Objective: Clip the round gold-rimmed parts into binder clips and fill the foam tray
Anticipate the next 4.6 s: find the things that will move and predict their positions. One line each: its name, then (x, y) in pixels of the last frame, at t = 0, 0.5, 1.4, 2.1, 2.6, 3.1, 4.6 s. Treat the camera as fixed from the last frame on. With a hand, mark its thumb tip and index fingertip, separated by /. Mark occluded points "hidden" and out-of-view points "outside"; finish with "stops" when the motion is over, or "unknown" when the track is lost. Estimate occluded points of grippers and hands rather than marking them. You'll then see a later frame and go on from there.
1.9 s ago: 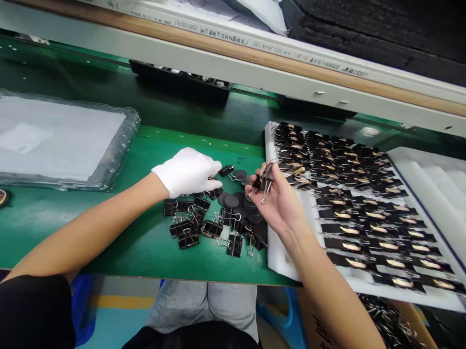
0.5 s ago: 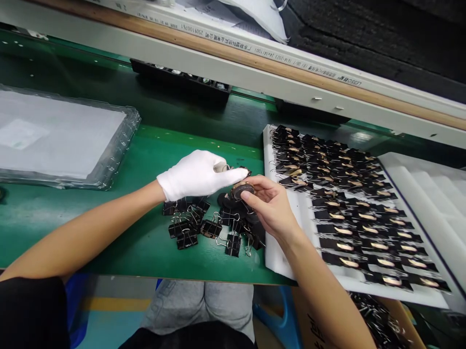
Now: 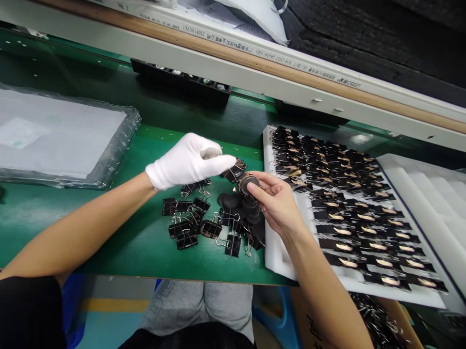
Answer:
round gold-rimmed part: (250, 185) (249, 189) hidden hidden (305, 191) (300, 194) (300, 194)
black binder clip: (252, 201) (257, 192) hidden hidden (312, 193) (308, 196) (308, 196)
black binder clip: (235, 171) (242, 182) (233, 178) (271, 184) (294, 187) (289, 191) (289, 191)
round gold-rimmed part: hidden hidden hidden (49, 208) (49, 208) (49, 208) (248, 192)
left hand: (236, 160)/(203, 167) (237, 177)/(207, 180) (245, 170)/(236, 179) unknown
right hand: (246, 185)/(246, 175) (242, 193)/(244, 180) (247, 184)/(243, 167) (254, 195)/(256, 175) (253, 200)/(229, 183) (264, 189)/(257, 169) (265, 172)/(242, 175)

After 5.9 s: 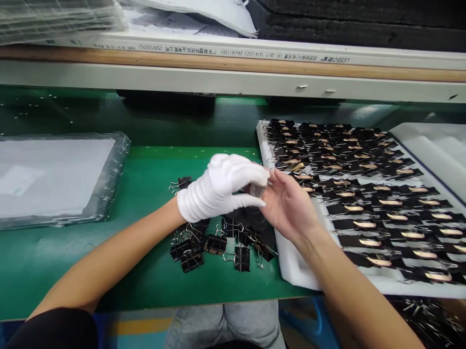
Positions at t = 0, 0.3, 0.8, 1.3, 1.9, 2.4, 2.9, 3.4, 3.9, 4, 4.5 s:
round gold-rimmed part: (258, 188) (257, 176) (257, 177) (252, 180) (253, 185) (266, 174) (268, 177) (273, 177) (257, 191) (259, 191) (252, 192)
black round disc: (260, 192) (257, 178) (257, 176) (256, 178) (258, 185) (268, 173) (270, 175) (277, 173) (262, 189) (263, 189) (255, 190)
black binder clip: hidden hidden hidden hidden (241, 181) (246, 175) (255, 177) (273, 186) (257, 206) (257, 207) (251, 206)
black binder clip: hidden hidden hidden hidden hidden hidden hidden hidden (241, 186) (246, 185) (234, 176)
left hand: (265, 199)/(260, 183) (256, 187)/(254, 180) (251, 176)/(250, 157) (225, 171)/(205, 181) (247, 190)/(209, 193) (245, 177)/(210, 189) (248, 180)/(219, 193) (208, 189)/(191, 193) (244, 173)/(213, 189) (247, 180)/(210, 190) (236, 174)/(206, 184)
right hand: (271, 167)/(256, 168) (260, 175)/(251, 166) (253, 183)/(254, 174) (254, 179)/(254, 174) (255, 187)/(253, 183) (268, 173)/(267, 167) (267, 174)/(264, 170) (276, 164)/(270, 171) (259, 186)/(252, 187) (258, 187)/(251, 187) (252, 184)/(247, 187)

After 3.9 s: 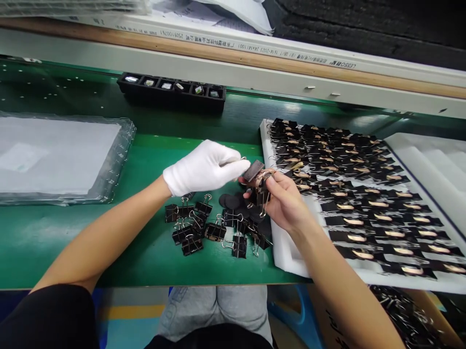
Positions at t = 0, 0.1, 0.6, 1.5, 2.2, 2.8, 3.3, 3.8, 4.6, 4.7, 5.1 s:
round gold-rimmed part: (264, 179) (265, 180) (258, 181) (271, 194) (266, 189) (272, 166) (311, 193) (308, 199) stops
black round disc: (266, 180) (266, 181) (259, 182) (272, 195) hidden hidden hidden hidden hidden hidden hidden
black binder clip: (261, 194) (262, 194) (255, 194) (279, 197) (281, 181) (283, 168) (320, 196) (318, 200) stops
black binder clip: (252, 172) (256, 171) (245, 164) (260, 195) (256, 187) (259, 164) (299, 192) (296, 198) stops
round gold-rimmed part: hidden hidden hidden hidden hidden outside outside outside outside outside (103, 248)
left hand: (251, 164)/(220, 177) (253, 171)/(218, 178) (243, 165)/(213, 173) (249, 189)/(219, 191) (261, 174)/(239, 196) (272, 178)/(254, 181) (306, 198)/(290, 188) unknown
right hand: (264, 177)/(256, 179) (263, 178)/(255, 179) (257, 176)/(251, 179) (255, 205)/(257, 202) (266, 180)/(253, 180) (247, 209)/(232, 195) (251, 225)/(219, 220) (251, 220)/(223, 212) (236, 209)/(227, 200) (235, 209)/(227, 200) (233, 207)/(228, 192)

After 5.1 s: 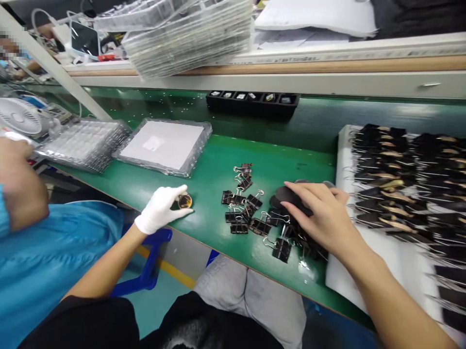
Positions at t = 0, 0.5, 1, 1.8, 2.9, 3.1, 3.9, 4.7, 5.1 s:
round gold-rimmed part: (184, 202) (310, 170) (321, 178) (328, 182) (316, 186) (315, 187) (340, 173) (362, 172) (327, 182)
black round disc: hidden (332, 177) (322, 179) (327, 181) (315, 187) (316, 189) (338, 173) (363, 171) (328, 182)
black binder clip: hidden hidden (253, 161) (247, 171) (304, 175) (304, 175) (318, 166) (344, 180) (317, 191)
black binder clip: hidden hidden hidden (247, 181) hidden hidden hidden (261, 171) (306, 163)
left hand: (189, 207)/(186, 188) (319, 184)/(344, 141) (328, 188)/(328, 163) (246, 179)/(234, 168) (305, 184)/(265, 180) (308, 188)/(267, 181) (308, 174)/(275, 173) (267, 177)/(244, 174) (292, 166)/(270, 171)
right hand: (286, 201)/(284, 187) (352, 171)/(328, 178) (336, 171)/(321, 178) (323, 176)/(323, 180) (309, 190)/(312, 185) (310, 192)/(311, 185) (334, 171)/(335, 169) (358, 164)/(352, 169) (325, 178)/(320, 178)

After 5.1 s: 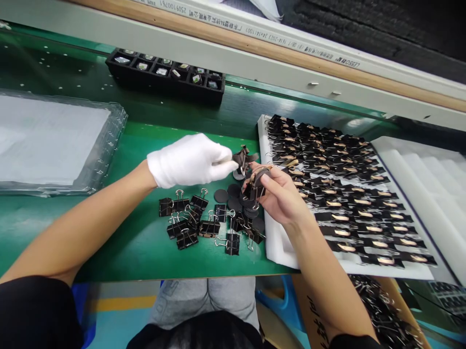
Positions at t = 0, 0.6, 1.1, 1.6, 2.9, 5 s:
round gold-rimmed part: (260, 176) (262, 176) (264, 175) (282, 196) (266, 163) (344, 216)
black round disc: (261, 177) (263, 177) (266, 175) (281, 198) hidden hidden
black binder clip: (256, 191) (254, 192) (262, 187) (296, 196) (275, 163) (356, 219)
black binder clip: (242, 160) (257, 154) (249, 155) (270, 203) (273, 162) (333, 215)
left hand: (230, 165)/(209, 172) (257, 165)/(225, 179) (237, 162)/(209, 170) (249, 207)/(224, 202) (252, 160)/(227, 178) (256, 189)/(239, 185)
right hand: (260, 175)/(254, 173) (258, 177)/(256, 174) (257, 173)/(259, 177) (271, 210)/(273, 207) (276, 180)/(281, 138) (276, 197)/(259, 186)

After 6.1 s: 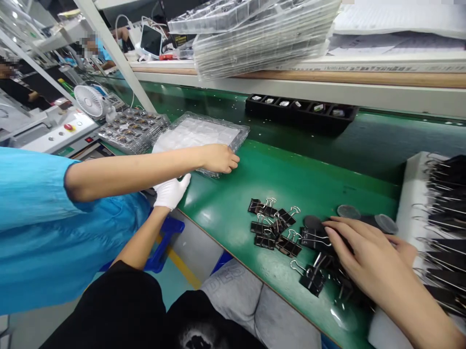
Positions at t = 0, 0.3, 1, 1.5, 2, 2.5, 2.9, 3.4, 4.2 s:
round gold-rimmed part: (201, 183) (191, 181) (304, 174) (311, 177) (314, 183) (323, 186) (328, 188) (330, 188) (373, 175)
black round disc: hidden hidden hidden (322, 193) (314, 197) (310, 195) (310, 196) (311, 195) (344, 186)
black binder clip: (255, 206) (255, 206) (255, 206) (255, 206) (255, 206) (255, 206) (255, 206) (255, 206) (278, 204)
left hand: (188, 174)/(181, 176) (195, 182)/(186, 178) (295, 184)/(299, 166) (300, 199)/(316, 177) (301, 202)/(318, 180) (303, 200)/(317, 180) (308, 193)/(303, 181) (307, 196)/(302, 189) (285, 209)/(264, 198)
right hand: (330, 230)/(323, 226) (347, 229)/(333, 221) (322, 222)/(314, 211) (332, 200)/(327, 197) (326, 207)/(309, 196) (314, 208)/(305, 198) (324, 204)/(318, 198) (315, 202)/(319, 198) (336, 187)/(340, 190)

